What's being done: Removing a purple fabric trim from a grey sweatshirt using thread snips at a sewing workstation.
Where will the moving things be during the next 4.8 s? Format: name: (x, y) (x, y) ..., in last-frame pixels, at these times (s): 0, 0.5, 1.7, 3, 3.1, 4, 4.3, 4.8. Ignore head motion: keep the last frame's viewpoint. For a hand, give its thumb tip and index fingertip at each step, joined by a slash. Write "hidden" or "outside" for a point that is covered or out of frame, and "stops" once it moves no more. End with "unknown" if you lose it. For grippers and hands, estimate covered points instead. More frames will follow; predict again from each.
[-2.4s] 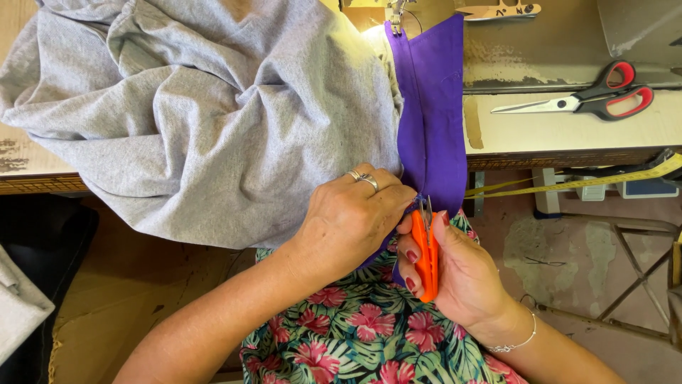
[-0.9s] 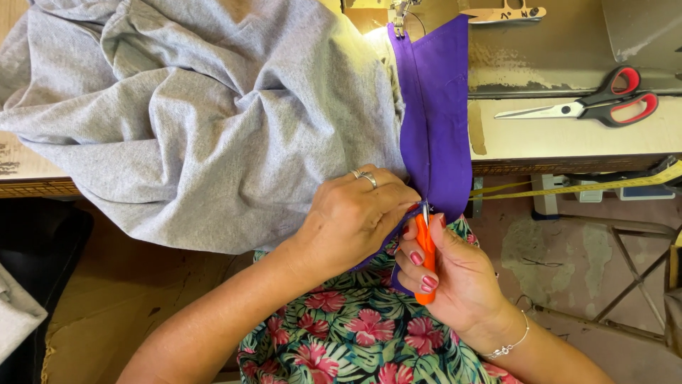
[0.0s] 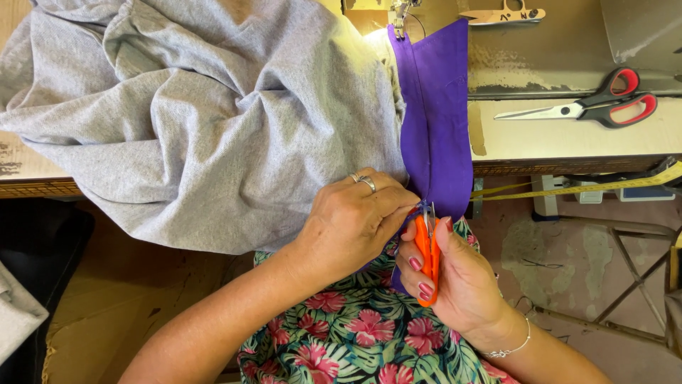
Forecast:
orange thread snips: (427, 254) (440, 243) (547, 202) (428, 243) (429, 243) (427, 233) (487, 243) (480, 190)
left hand: (412, 202)/(416, 206) (403, 201)/(413, 202) (394, 191)/(412, 167) (399, 195)/(415, 189) (400, 195)/(415, 188) (397, 197)/(416, 193) (396, 194)/(413, 189) (434, 207)/(406, 209)
right hand: (446, 221)/(409, 239) (465, 214)/(433, 237) (525, 199)/(529, 180) (439, 215)/(401, 223) (439, 216)/(400, 224) (441, 202)/(405, 217) (486, 222)/(466, 224) (449, 190)/(455, 198)

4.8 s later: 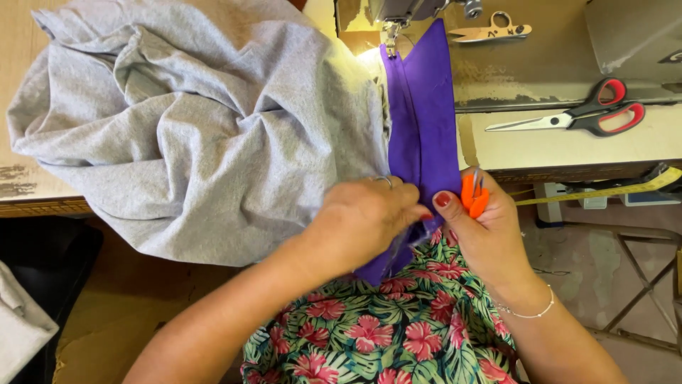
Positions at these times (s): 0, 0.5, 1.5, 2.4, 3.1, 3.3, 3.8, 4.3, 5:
orange thread snips: (474, 195) (468, 184) (426, 237) (420, 224) (467, 200) (474, 188) (504, 202) (431, 230) (429, 219)
left hand: (427, 212)/(401, 215) (413, 199)/(389, 211) (400, 192)/(407, 190) (398, 192)/(409, 194) (400, 192)/(410, 185) (391, 182)/(402, 180) (392, 195)/(409, 178) (392, 190)/(412, 182) (391, 191)/(413, 182)
right hand: (443, 196)/(450, 203) (441, 178)/(461, 185) (435, 216)/(404, 217) (431, 200)/(400, 207) (438, 202)/(453, 178) (438, 192)/(448, 182) (499, 200)/(493, 173) (439, 206)/(405, 209) (441, 192)/(412, 210)

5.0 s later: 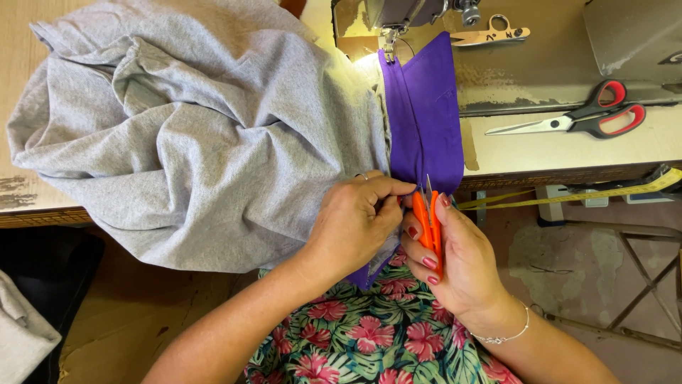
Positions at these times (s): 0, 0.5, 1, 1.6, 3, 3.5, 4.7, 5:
orange thread snips: (428, 225) (424, 218) (468, 197) (488, 192) (432, 224) (466, 211) (442, 221) (439, 221)
left hand: (390, 199)/(412, 189) (392, 195)/(411, 182) (400, 200)/(398, 192) (386, 170)/(393, 182) (403, 180)/(413, 178) (399, 177)/(412, 172) stops
right hand: (441, 198)/(412, 216) (434, 197)/(405, 203) (429, 207)/(446, 167) (452, 198)/(461, 171) (440, 200)/(406, 200) (467, 197)/(454, 189) (447, 200)/(422, 203) (443, 201)/(425, 211)

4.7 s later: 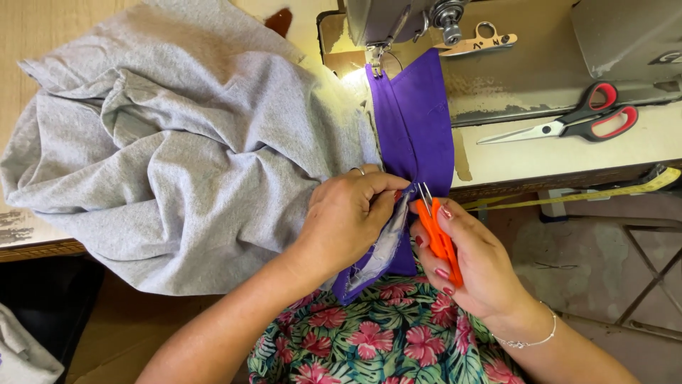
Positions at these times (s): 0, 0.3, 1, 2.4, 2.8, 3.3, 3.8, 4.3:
orange thread snips: (436, 233) (433, 233) (434, 227) (466, 186) (455, 186) (453, 199) (432, 202) (486, 199)
purple fabric trim: (430, 155) (430, 154) (430, 153) (425, 160) (423, 170) (425, 168) (415, 172) (436, 170)
left hand: (390, 192)/(405, 185) (390, 192)/(405, 185) (392, 193)/(406, 184) (411, 203)/(394, 193) (412, 160)/(392, 121) (406, 171)/(396, 112) (393, 162)/(391, 105) (384, 206)/(394, 215)
right hand: (440, 212)/(415, 215) (435, 213)/(418, 224) (436, 204)/(421, 229) (434, 196)/(454, 150) (428, 194)/(444, 145) (428, 209)/(428, 169) (409, 212)/(413, 171) (462, 208)/(488, 158)

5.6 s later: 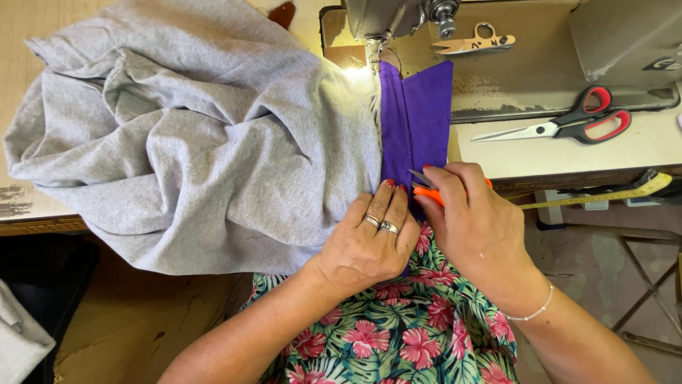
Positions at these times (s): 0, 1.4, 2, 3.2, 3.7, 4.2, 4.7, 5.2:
orange thread snips: (437, 192) (478, 176) (478, 188) (437, 215) (429, 210) (423, 208) (463, 170) (497, 170)
grey sweatshirt: (211, 145) (210, 139) (211, 135) (215, 134) (212, 134) (209, 135) (208, 136) (197, 139)
purple fabric trim: (426, 155) (428, 156) (437, 152) (434, 151) (436, 147) (432, 146) (424, 159) (446, 161)
left hand: (412, 224)/(407, 215) (389, 172)/(371, 183) (401, 184)/(390, 170) (390, 178)/(406, 168) (390, 181)/(406, 172) (384, 182)/(403, 173) (380, 189)/(391, 172) (335, 140)/(357, 135)
right hand: (419, 193)/(430, 168) (443, 169)/(453, 152) (444, 192)/(479, 151) (446, 180)/(407, 210) (440, 181)/(409, 205) (431, 186)/(412, 201) (428, 182)/(457, 129) (461, 178)/(481, 126)

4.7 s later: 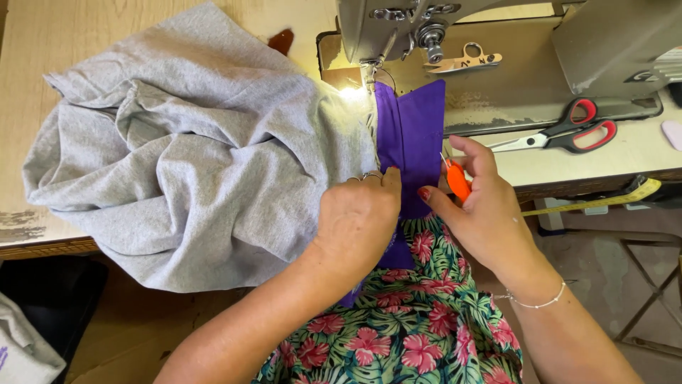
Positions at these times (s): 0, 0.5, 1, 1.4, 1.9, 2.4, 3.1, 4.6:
orange thread snips: (457, 180) (490, 179) (490, 178) (479, 183) (463, 205) (609, 141) (521, 175) (486, 114)
grey sweatshirt: (213, 155) (203, 159) (221, 165) (213, 168) (210, 175) (206, 195) (218, 189) (227, 183)
purple fabric trim: (420, 171) (441, 172) (441, 188) (434, 189) (425, 187) (562, 160) (468, 137) (525, 61)
left hand: (379, 200)/(388, 184) (334, 155)/(355, 150) (391, 208)/(388, 213) (418, 216)/(395, 203) (420, 229)/(382, 207) (336, 204)/(313, 218) (455, 255)/(454, 219) (391, 142)/(375, 124)
right hand: (424, 192)/(450, 142) (456, 188)/(473, 138) (451, 188)/(460, 160) (439, 189)/(460, 199) (428, 208)/(451, 211) (566, 115)/(593, 128) (475, 168)/(461, 149) (477, 133)/(488, 103)

